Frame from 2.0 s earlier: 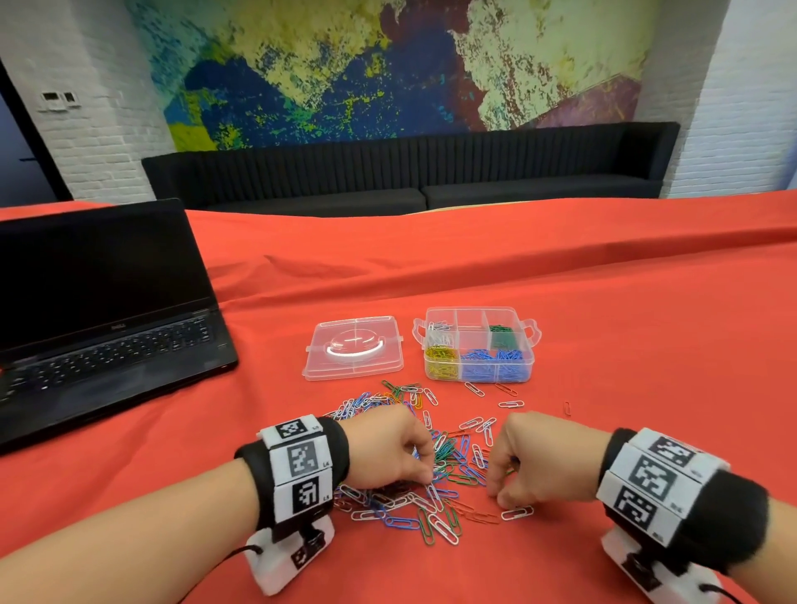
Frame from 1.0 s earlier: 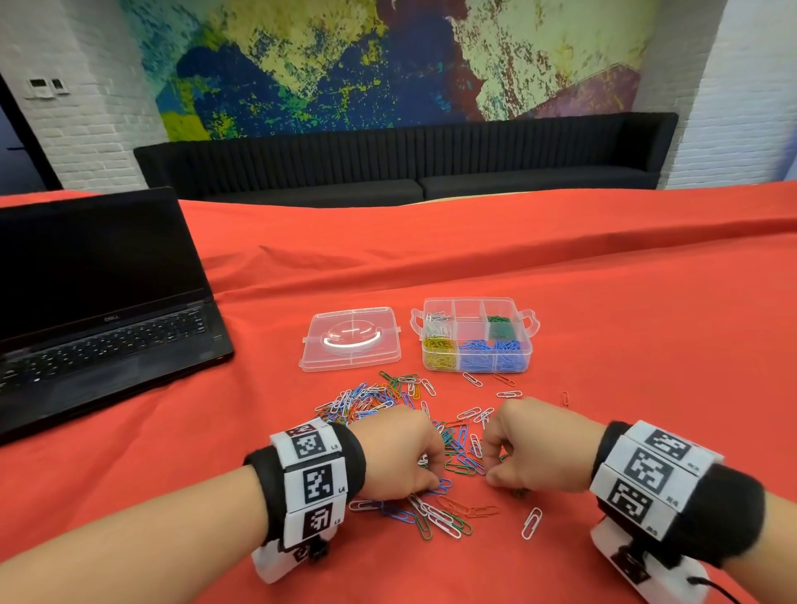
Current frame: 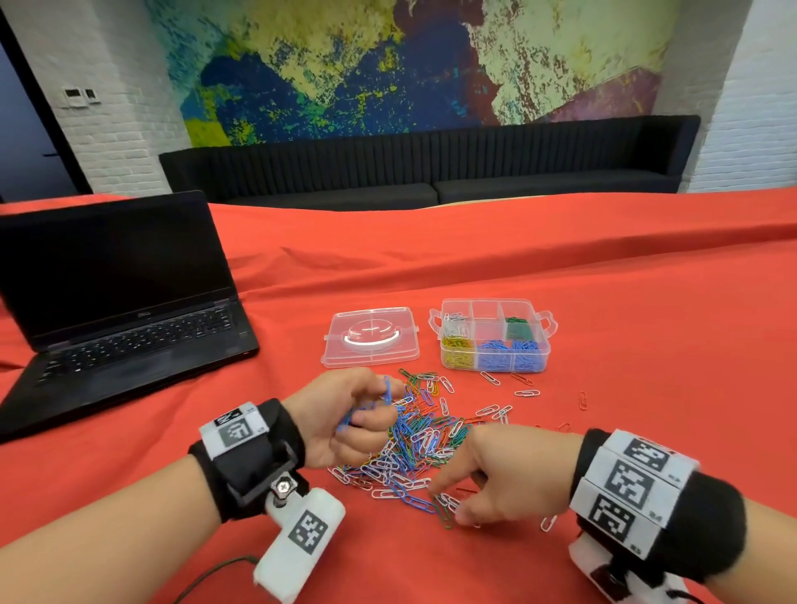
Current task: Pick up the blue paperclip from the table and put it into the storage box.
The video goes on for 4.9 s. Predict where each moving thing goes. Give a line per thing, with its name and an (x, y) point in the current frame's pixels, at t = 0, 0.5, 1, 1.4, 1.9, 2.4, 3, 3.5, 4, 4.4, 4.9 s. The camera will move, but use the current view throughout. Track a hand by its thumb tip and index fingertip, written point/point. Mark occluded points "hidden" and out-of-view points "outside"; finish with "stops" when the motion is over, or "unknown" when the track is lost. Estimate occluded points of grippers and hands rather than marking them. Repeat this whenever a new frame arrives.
bunch of blue paperclips: (361, 408) hidden hidden hidden (395, 417) (389, 412) (461, 429) hidden hidden hidden hidden
bunch of blue paperclips: hidden hidden (532, 447) (546, 448) (540, 440) (534, 430) (547, 425) (559, 412) (572, 397) (541, 413) hidden
left hand: (390, 389)/(384, 390) (386, 443)/(379, 448) (409, 468)/(408, 465) (431, 426)/(427, 433) (417, 400)/(414, 412) (409, 376)/(417, 404) (478, 446)/(471, 441) (493, 456)/(487, 456) (491, 457)/(484, 456) (464, 451)/(448, 457) (461, 369)/(441, 391)
right hand: (448, 501)/(417, 481) (415, 503)/(416, 489) (512, 443)/(496, 449) (524, 438)/(501, 451) (459, 463)/(473, 469) (509, 432)/(515, 425) (524, 446)/(512, 455) (533, 447)/(532, 451) (577, 405)/(566, 386) (525, 412)/(521, 398) (530, 422)/(498, 435)

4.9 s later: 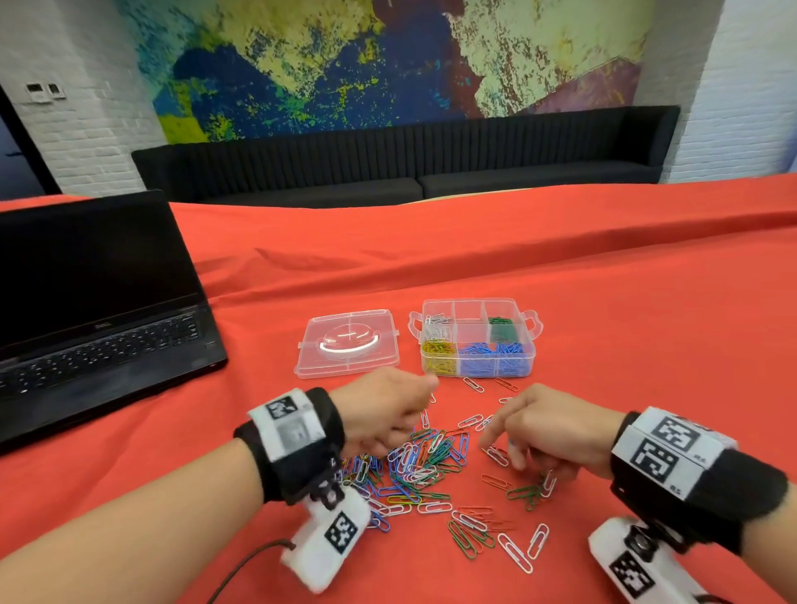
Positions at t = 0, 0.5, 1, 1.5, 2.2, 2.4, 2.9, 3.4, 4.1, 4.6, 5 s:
bunch of blue paperclips: hidden hidden hidden hidden (396, 401) (388, 403) (367, 408) (344, 414) hidden hidden (299, 455)
bunch of blue paperclips: hidden hidden hidden hidden hidden (564, 435) hidden hidden hidden hidden (470, 442)
left hand: (439, 381)/(418, 407) (441, 465)/(423, 455) (449, 442)/(443, 438) (450, 428)/(445, 432) (431, 364)/(416, 392) (466, 432)/(459, 443) (444, 410)/(439, 427) (383, 370)/(361, 400) (382, 495)/(381, 491) (378, 452)/(365, 463) (345, 407)/(324, 437)
right hand: (514, 436)/(480, 451) (466, 442)/(457, 438) (485, 435)/(494, 448) (481, 469)/(496, 470) (498, 483)/(503, 488) (537, 428)/(543, 425) (455, 458)/(455, 468) (451, 456)/(459, 463) (436, 481)/(442, 481) (440, 488)/(450, 491) (443, 422)/(451, 430)

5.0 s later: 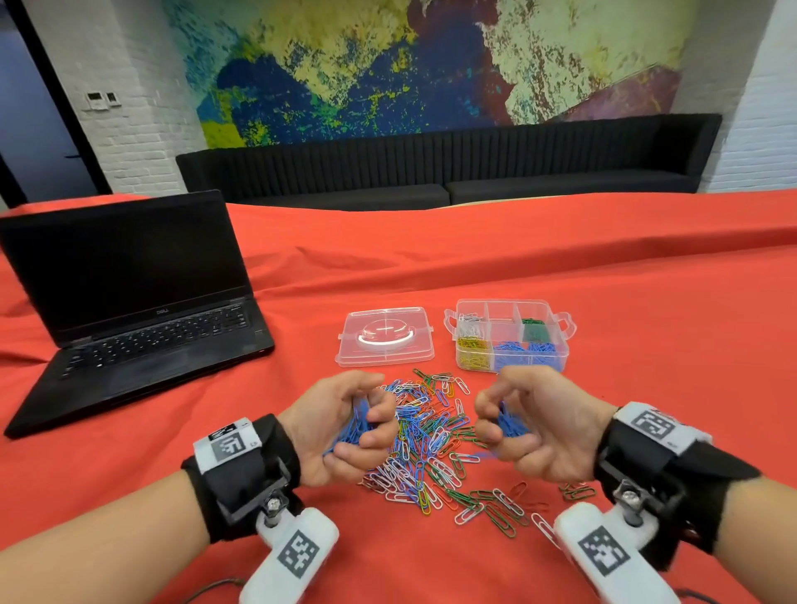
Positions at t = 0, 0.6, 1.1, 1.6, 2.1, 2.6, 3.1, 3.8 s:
bunch of blue paperclips: (354, 426) (366, 453) (376, 472) (339, 417) (345, 409) (351, 401) (357, 394) hidden
bunch of blue paperclips: (511, 423) hidden hidden (504, 419) hidden hidden hidden (518, 392)
left hand: (394, 386)/(376, 412) (406, 485)/(405, 483) (397, 509)/(388, 496) (361, 398)/(359, 401) (420, 471)/(427, 466) (408, 436)/(404, 436) (382, 360)/(371, 381) (415, 428)/(412, 414)
right hand: (485, 405)/(493, 411) (418, 533)/(447, 510) (462, 511)/(468, 522) (466, 400)/(482, 413) (460, 426)/(456, 434) (445, 436)/(437, 435) (444, 445)/(441, 439) (506, 372)/(507, 380)

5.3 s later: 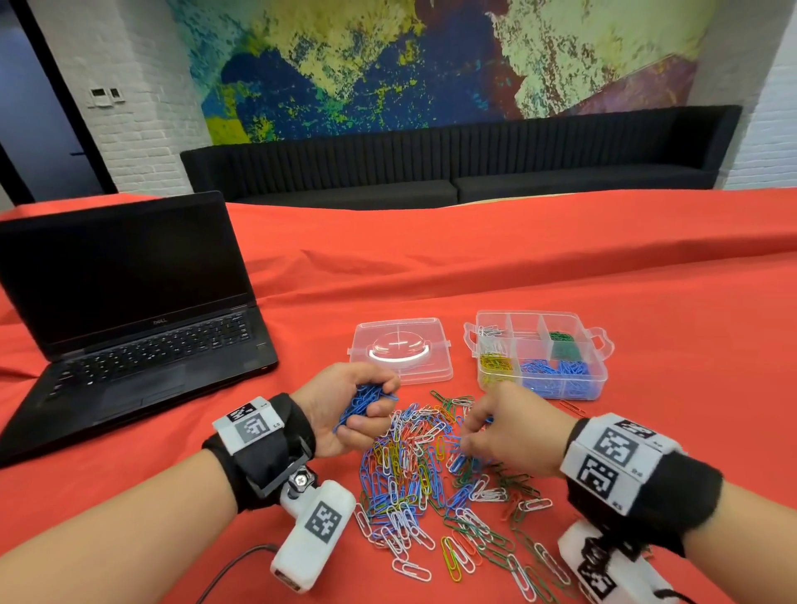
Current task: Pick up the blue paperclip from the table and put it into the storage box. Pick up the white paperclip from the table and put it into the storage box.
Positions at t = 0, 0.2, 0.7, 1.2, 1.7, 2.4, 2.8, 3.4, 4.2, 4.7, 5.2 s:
bunch of blue paperclips: (362, 401) (390, 387) (521, 318) hidden hidden hidden hidden hidden hidden hidden hidden
bunch of white paperclips: hidden hidden hidden hidden hidden hidden hidden (546, 428) (545, 441) (544, 450) hidden
left hand: (395, 377)/(388, 389) (411, 363)/(420, 368) (511, 280)/(525, 306) (516, 289)/(546, 308) (496, 298)/(505, 295) (539, 440)/(534, 440) (555, 426)/(545, 429) (553, 423)/(562, 418) (550, 501)/(539, 495) (544, 440)/(530, 447) (572, 518)/(554, 538)
right hand: (458, 439)/(463, 446) (501, 423)/(513, 433) (581, 336)/(570, 347) (604, 310)/(590, 304) (590, 281)/(559, 285) (600, 435)/(588, 437) (671, 452)/(665, 466) (686, 510)/(700, 525) (684, 501)/(676, 505) (656, 545)/(665, 541) (747, 514)/(729, 513)

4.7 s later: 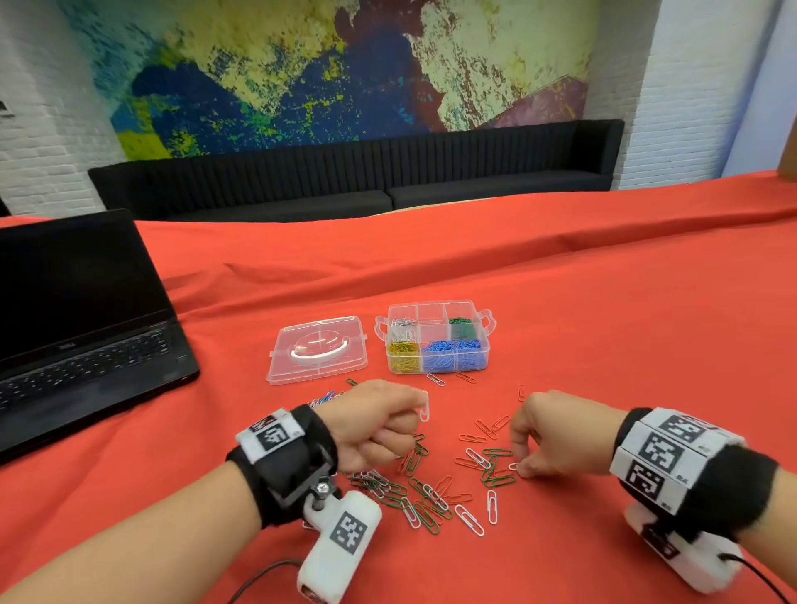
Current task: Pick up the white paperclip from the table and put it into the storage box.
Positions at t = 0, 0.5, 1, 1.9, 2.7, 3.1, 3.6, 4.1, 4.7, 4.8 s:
bunch of white paperclips: hidden (557, 436) hidden hidden hidden hidden hidden (429, 439) (413, 443) (411, 443)
left hand: (425, 400)/(410, 405) (445, 457)/(431, 474) (435, 497)/(437, 492) (406, 439)/(390, 471) (419, 513)/(388, 516) (377, 460)/(361, 471) (329, 494)/(312, 504) (311, 461)/(301, 469) (309, 496)/(317, 483) (312, 512)/(328, 485)
right hand: (512, 468)/(518, 464) (555, 427)/(543, 428) (496, 495)/(509, 502) (458, 520)/(483, 517) (470, 446)/(478, 464) (479, 438)/(491, 441) (475, 450)/(492, 465) (400, 433)/(404, 441) (354, 487)/(375, 487) (364, 482)/(384, 492)

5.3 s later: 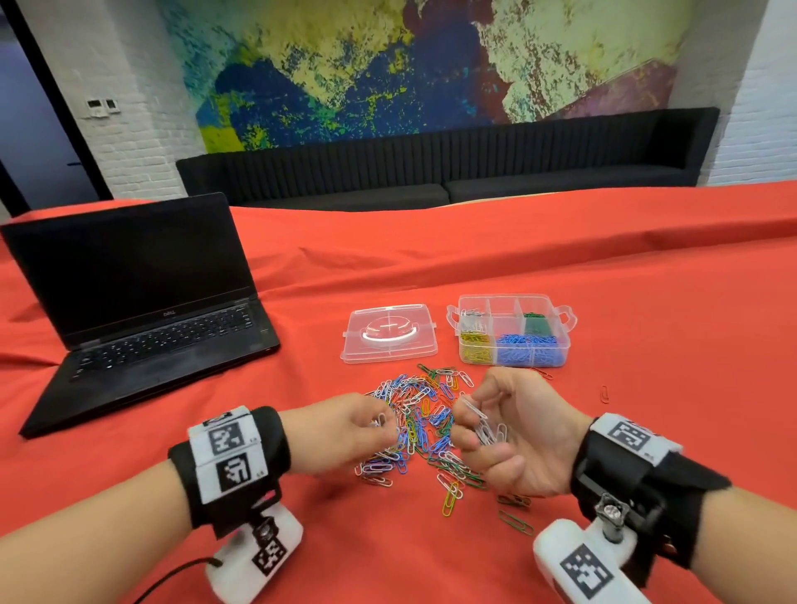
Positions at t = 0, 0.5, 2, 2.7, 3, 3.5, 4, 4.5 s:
bunch of white paperclips: (380, 421) (357, 422) hidden hidden hidden hidden hidden hidden
bunch of white paperclips: (488, 430) (478, 433) hidden hidden hidden hidden hidden (516, 393)
left hand: (404, 434)/(388, 444) (376, 393)/(383, 407) (447, 428)/(438, 441) (434, 359)/(406, 385) (449, 449)/(441, 436) (443, 445)/(434, 446) (420, 403)/(404, 409) (383, 372)/(370, 399)
right hand: (470, 407)/(476, 418) (462, 383)/(430, 428) (487, 420)/(485, 425) (470, 481)/(487, 459) (475, 467)/(483, 456) (489, 451)/(489, 451) (485, 444)/(489, 445) (471, 366)/(494, 387)

